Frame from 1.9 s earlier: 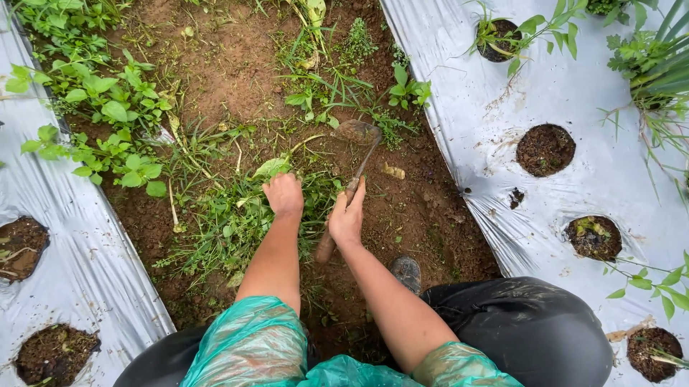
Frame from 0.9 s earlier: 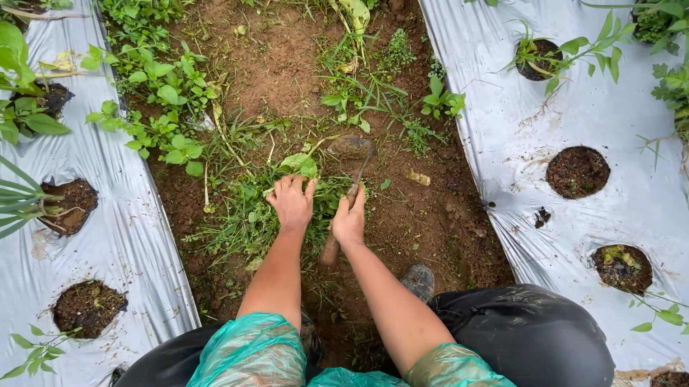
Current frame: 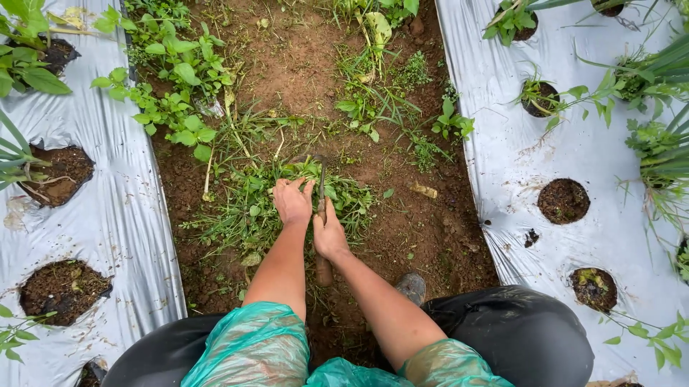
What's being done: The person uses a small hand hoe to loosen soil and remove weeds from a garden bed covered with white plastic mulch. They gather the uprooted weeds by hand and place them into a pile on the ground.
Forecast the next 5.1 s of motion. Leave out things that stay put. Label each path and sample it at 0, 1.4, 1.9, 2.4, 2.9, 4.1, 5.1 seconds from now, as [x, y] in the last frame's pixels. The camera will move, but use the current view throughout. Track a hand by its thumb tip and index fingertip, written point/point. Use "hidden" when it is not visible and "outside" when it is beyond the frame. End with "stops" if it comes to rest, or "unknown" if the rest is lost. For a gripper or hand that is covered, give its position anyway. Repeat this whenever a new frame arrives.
small hand hoe with wooden handle: [322, 206] [327, 194] [334, 194] [340, 198] [333, 190] [291, 211] [303, 199]
pile of uprooted green weeds: [278, 206] [293, 203] [298, 199] [306, 193] [305, 193] [312, 196] [315, 203]
left hand: [311, 182]/[304, 181] [269, 179]/[254, 191] [326, 207]/[275, 203] [313, 208]/[283, 198] [316, 211]/[285, 200] [343, 220]/[311, 208] [345, 224]/[313, 209]
right hand: [312, 216]/[324, 197] [326, 205]/[332, 187] [337, 206]/[339, 185] [339, 212]/[342, 189] [335, 207]/[336, 180] [298, 224]/[294, 206] [310, 208]/[302, 193]

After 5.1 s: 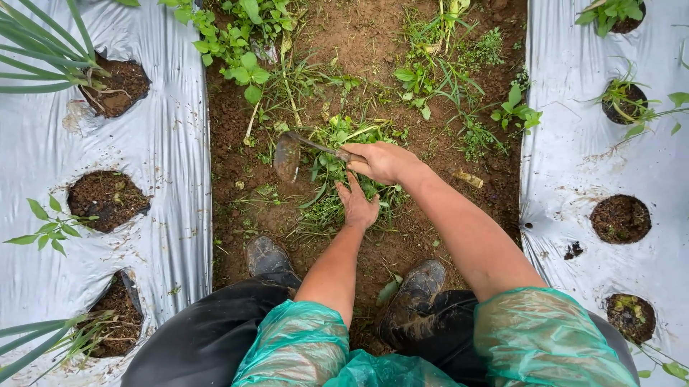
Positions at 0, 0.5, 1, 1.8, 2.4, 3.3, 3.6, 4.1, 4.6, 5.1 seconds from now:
small hand hoe with wooden handle: [344, 156] [364, 164] [383, 163] [332, 120] [320, 138] [310, 95] [324, 126] [343, 134] [340, 125] [321, 135]
pile of uprooted green weeds: [351, 167] [357, 162] [367, 165] [353, 164] [356, 170] stops
left hand: [376, 195]/[347, 173] [384, 196]/[357, 172] [388, 199]/[366, 171] [284, 165]/[269, 156] [327, 176]/[327, 162] [325, 168]/[325, 162] [325, 168]/[323, 163] [327, 169]/[326, 165] [336, 169]/[336, 165] [331, 172]/[331, 168]
right hand: [351, 165]/[345, 150] [372, 173]/[367, 160] [390, 173]/[387, 157] [333, 133]/[335, 115] [327, 151]/[322, 132] [307, 111]/[311, 88] [329, 139]/[328, 124] [347, 150]/[346, 131] [342, 141]/[342, 123] [328, 145]/[323, 129]

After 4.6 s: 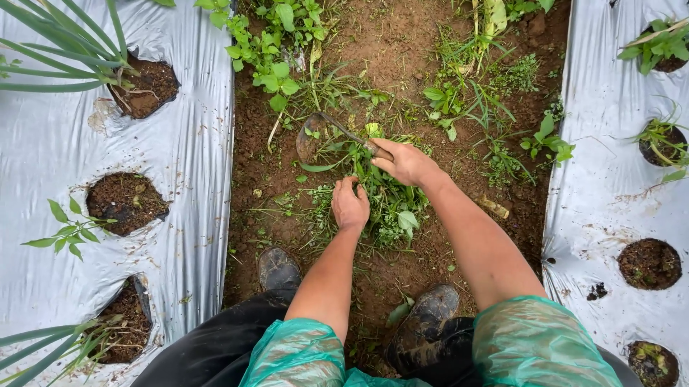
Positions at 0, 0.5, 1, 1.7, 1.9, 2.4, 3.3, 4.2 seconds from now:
small hand hoe with wooden handle: [370, 147] [349, 155] [385, 161] [336, 175] [369, 174] [403, 183] [391, 162] [417, 168]
left hand: [357, 187]/[357, 182] [352, 189]/[351, 185] [356, 191]/[356, 187] [352, 194]/[352, 194] [373, 202]/[370, 200] [392, 206]/[370, 197] [391, 200]/[379, 194] [345, 192]/[337, 178]
right hand: [371, 165]/[372, 145] [356, 166]/[351, 149] [393, 175]/[389, 157] [344, 186]/[335, 167] [381, 184]/[372, 166] [410, 196]/[404, 177] [397, 174]/[394, 153] [421, 179]/[421, 164]

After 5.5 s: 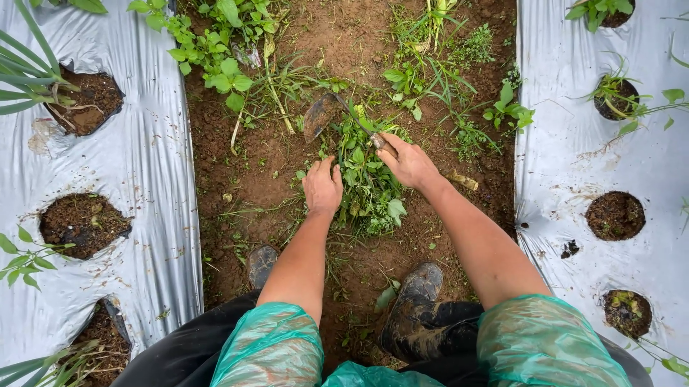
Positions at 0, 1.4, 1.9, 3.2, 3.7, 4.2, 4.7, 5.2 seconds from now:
small hand hoe with wooden handle: [377, 141] [338, 167] [308, 170] [309, 165] [305, 165] [307, 166] [311, 170] [316, 173]
small knife with yellowish handle: [464, 181] [459, 154] [428, 169] [424, 175] [419, 165] [422, 174] [422, 172] [422, 162]
pile of uprooted green weeds: [364, 177] [375, 200] stops
left hand: [335, 166]/[333, 158] [356, 175]/[353, 167] [334, 184]/[337, 167] [336, 177]/[343, 162] [334, 180]/[340, 165] [336, 182]/[343, 168] [341, 184]/[343, 172] [345, 187]/[350, 173]
right hand: [378, 156]/[380, 139] [456, 165]/[461, 158] [445, 181]/[448, 172] [443, 174]/[422, 166] [443, 166]/[420, 154] [433, 176]/[418, 165] [437, 174]/[416, 164] [440, 167]/[421, 154]

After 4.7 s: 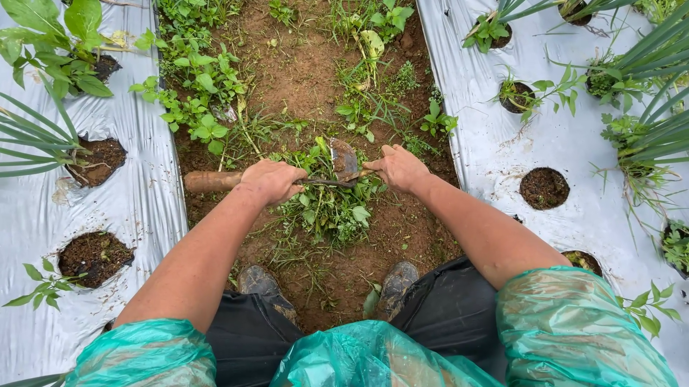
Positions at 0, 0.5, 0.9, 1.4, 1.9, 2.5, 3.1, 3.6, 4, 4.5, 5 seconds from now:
small hand hoe with wooden handle: [276, 181] [280, 182] [286, 184] [290, 185] [301, 184] [303, 184] [287, 182] [293, 182] [297, 179] [286, 176] [293, 181]
small knife with yellowish handle: [366, 171] [365, 164] [369, 159] [366, 153] [369, 166] [374, 164] [368, 154] [357, 166] [361, 161] [365, 156] [357, 165]
left hand: [300, 187]/[303, 180] [303, 189]/[308, 180] [311, 190]/[314, 184] [315, 197]/[319, 189] [326, 196]/[331, 190] [328, 193]/[332, 187] [312, 195]/[313, 188] [321, 192]/[324, 183] [323, 186]/[327, 177] [311, 185]/[313, 181] [317, 195]/[317, 188]
right hand: [380, 172]/[363, 168] [382, 166]/[366, 159] [385, 161]/[370, 154] [377, 160]/[368, 152] [374, 170]/[380, 168] [380, 167]/[387, 164] [383, 158]/[375, 158] [377, 167]/[363, 166] [382, 163]/[370, 166] [388, 153]/[375, 160] [369, 171]/[366, 167]

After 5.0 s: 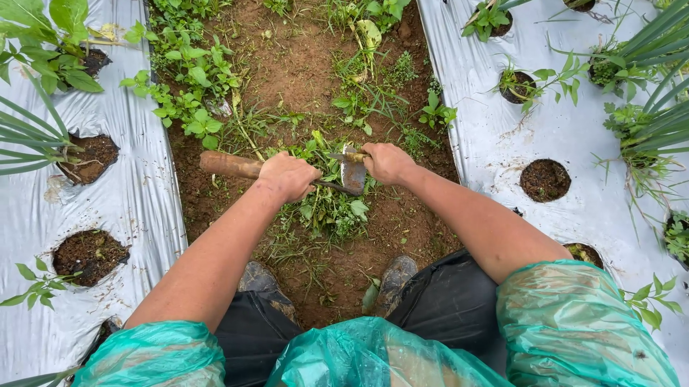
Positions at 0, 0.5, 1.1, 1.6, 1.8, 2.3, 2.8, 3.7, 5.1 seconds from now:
small hand hoe with wooden handle: [289, 175] [280, 174] [272, 174] [280, 176] [280, 176] [290, 177] [281, 170] [306, 168] [310, 176]
small knife with yellowish handle: [353, 158] [362, 162] [367, 150] [361, 160] [360, 162] [355, 165] [368, 156] [374, 117] [376, 114]
left hand: [313, 189]/[313, 182] [304, 186]/[309, 177] [303, 185]/[306, 178] [308, 188]/[310, 182] [310, 189]/[310, 182] [320, 195]/[313, 189] [313, 180]/[310, 177] [310, 149]/[314, 171] [312, 160]/[316, 186]
right hand: [365, 164]/[363, 160] [378, 168]/[371, 166] [386, 159]/[377, 150] [377, 164]/[366, 159] [377, 167]/[370, 163] [363, 173]/[363, 168] [382, 161]/[379, 158] [383, 145]/[383, 140] [389, 136]/[386, 136]

